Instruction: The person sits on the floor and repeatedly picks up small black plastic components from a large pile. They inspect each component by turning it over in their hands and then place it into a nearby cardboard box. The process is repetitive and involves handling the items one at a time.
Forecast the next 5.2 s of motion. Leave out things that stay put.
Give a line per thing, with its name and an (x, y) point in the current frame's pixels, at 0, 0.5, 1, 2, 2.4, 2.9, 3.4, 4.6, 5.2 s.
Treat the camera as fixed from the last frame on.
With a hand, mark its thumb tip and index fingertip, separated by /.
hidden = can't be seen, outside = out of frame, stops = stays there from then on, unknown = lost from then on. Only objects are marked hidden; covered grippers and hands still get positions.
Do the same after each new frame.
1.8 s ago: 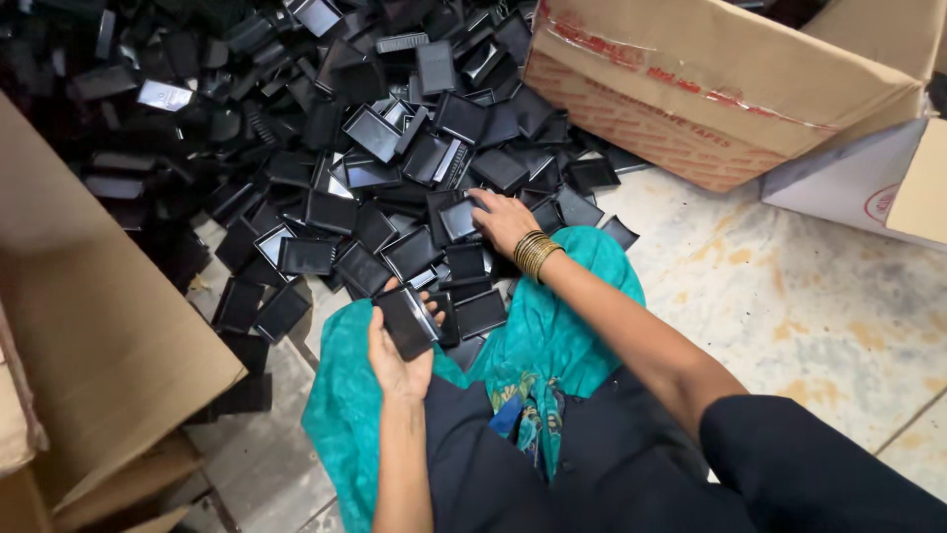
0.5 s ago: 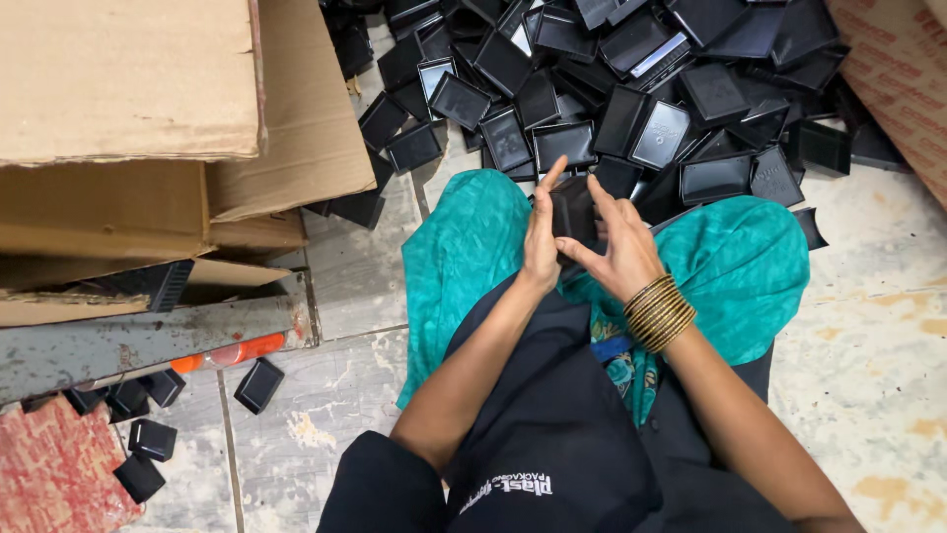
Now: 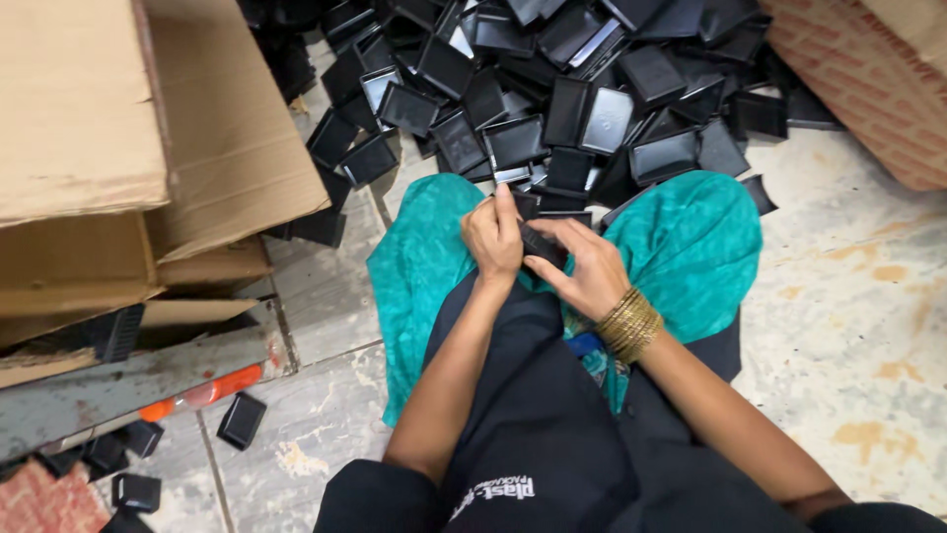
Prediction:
black plastic case half: (539, 247) outside hidden hidden hidden hidden hidden hidden hidden
black plastic case half: (545, 243) outside hidden hidden hidden hidden hidden hidden hidden
black plastic case half: (759, 114) (759, 114) (759, 114) (759, 114) (753, 117) (625, 173) (616, 167) (612, 151) (581, 196)
black plastic case half: (663, 155) (663, 155) (663, 155) (663, 155) (663, 155) (663, 155) (659, 157) (684, 230) (612, 187)
left hand: (502, 188)/(515, 214) (465, 184)/(483, 166) (456, 180)/(480, 171) (532, 488)/(628, 420) (562, 475)/(685, 388) (578, 217)/(568, 163) (562, 203)/(560, 178) (638, 176)/(621, 113) (560, 181)/(578, 144)
right hand: (531, 263)/(537, 224) (801, 58)/(797, 62) (630, 105)/(648, 68) outside (709, 129)/(750, 94) (641, 184)/(651, 172) (672, 159)/(669, 127) (685, 263)/(710, 235) (598, 227)/(631, 163)

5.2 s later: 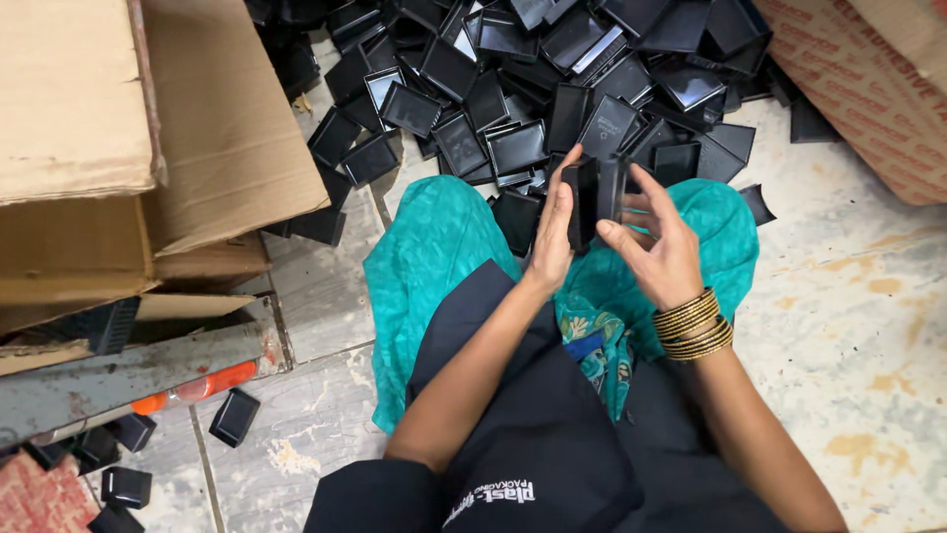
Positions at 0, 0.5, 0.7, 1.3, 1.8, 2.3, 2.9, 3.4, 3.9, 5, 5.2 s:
black plastic case half: (580, 201) (582, 202) (583, 218) (831, 32) hidden hidden hidden hidden hidden hidden hidden
black plastic case half: (611, 192) (597, 197) (589, 214) (840, 28) hidden hidden hidden hidden hidden hidden hidden
black plastic case half: (716, 161) (716, 161) (716, 161) (716, 161) (718, 153) (532, 173) (562, 176) (552, 174) (550, 177) (557, 220) (559, 229)
black plastic case half: (675, 163) (675, 163) (675, 163) (675, 163) (675, 163) (675, 163) (604, 165) (563, 176) (563, 185) (562, 217) (565, 226)
left hand: (559, 186)/(579, 149) (554, 186)/(581, 151) (535, 181)/(561, 175) (492, 163)/(523, 151) (492, 160)/(523, 157) (515, 148)/(509, 123) (526, 143)/(555, 127) (521, 145)/(559, 125) (514, 153)/(544, 132) (546, 154)/(537, 184) (567, 167)/(540, 195)
right hand: (597, 232)/(630, 170) (577, 241)/(617, 173) (582, 247)/(606, 210) (792, 91)/(795, 94) (703, 159)/(731, 140) (579, 195)/(575, 170) (611, 183)/(622, 152) (592, 217)/(590, 164) (567, 218)/(585, 162) (563, 226)/(579, 205) (567, 243)/(572, 223)

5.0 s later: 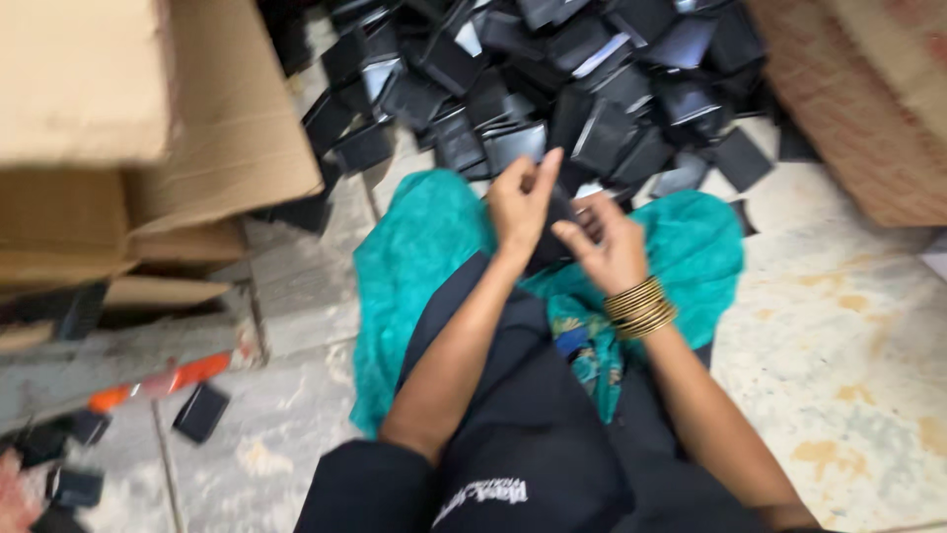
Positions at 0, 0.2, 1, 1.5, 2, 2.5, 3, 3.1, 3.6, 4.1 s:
black plastic case half: hidden hidden hidden hidden (343, 201) (343, 201) (380, 204) (380, 204) (423, 195) (455, 208)
left hand: (546, 155)/(534, 185) (566, 170)/(536, 197) (536, 223)/(508, 176) (404, 150)/(380, 146) (333, 117)/(290, 131) (450, 136)/(438, 114) (405, 209)/(373, 188) (399, 202)/(367, 189) (414, 190)/(394, 151) (473, 220)/(432, 172)
right hand: (558, 229)/(575, 209) (561, 246)/(566, 226) (545, 280)/(532, 273) (651, 198)/(665, 161) (639, 196)/(642, 192) (639, 199)/(641, 200) (632, 194)/(637, 191) (633, 194)/(638, 180) (586, 204)/(577, 163) (684, 228)/(679, 210)

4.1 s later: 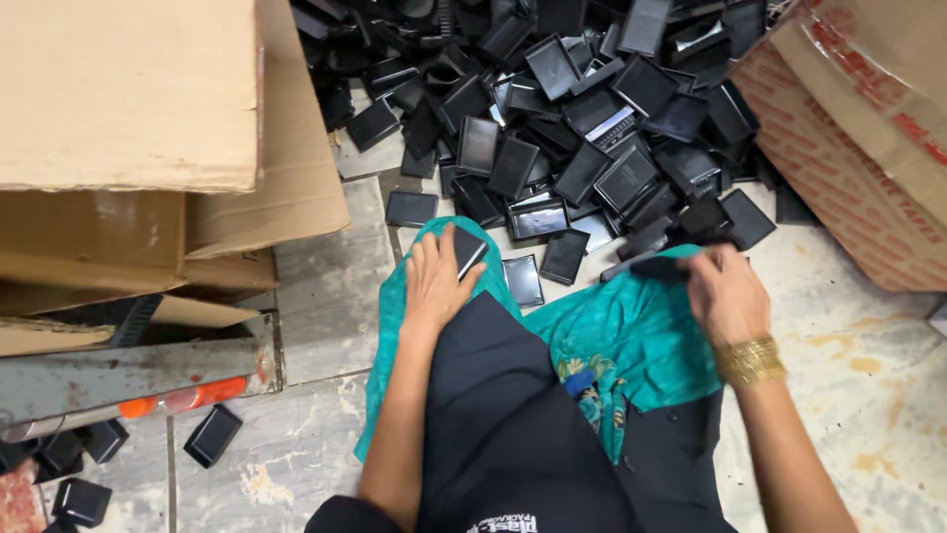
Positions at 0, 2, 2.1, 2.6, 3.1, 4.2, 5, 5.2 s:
black plastic case half: (466, 249) (708, 158) (904, 103) hidden hidden hidden hidden hidden
black plastic case half: (661, 268) (722, 156) (936, 102) hidden hidden hidden hidden hidden
black plastic case half: hidden hidden hidden (700, 211) (509, 237) (554, 245) (548, 293) (550, 295)
black plastic case half: hidden hidden hidden hidden (627, 224) (589, 238) (555, 291) (556, 293)
left hand: (485, 264)/(450, 218) (498, 225)/(523, 213) (502, 221)/(522, 212) (521, 214)/(535, 219) (473, 206)/(515, 193) (529, 216)/(560, 200) (527, 231)/(527, 254) (524, 232)/(531, 256)
right hand: (687, 281)/(681, 264) (693, 217)/(699, 205) (856, 156)/(845, 131) (722, 192)/(727, 186) (624, 234)/(621, 208) (582, 272)/(613, 224) (545, 309)/(558, 278) (545, 314)/(556, 283)

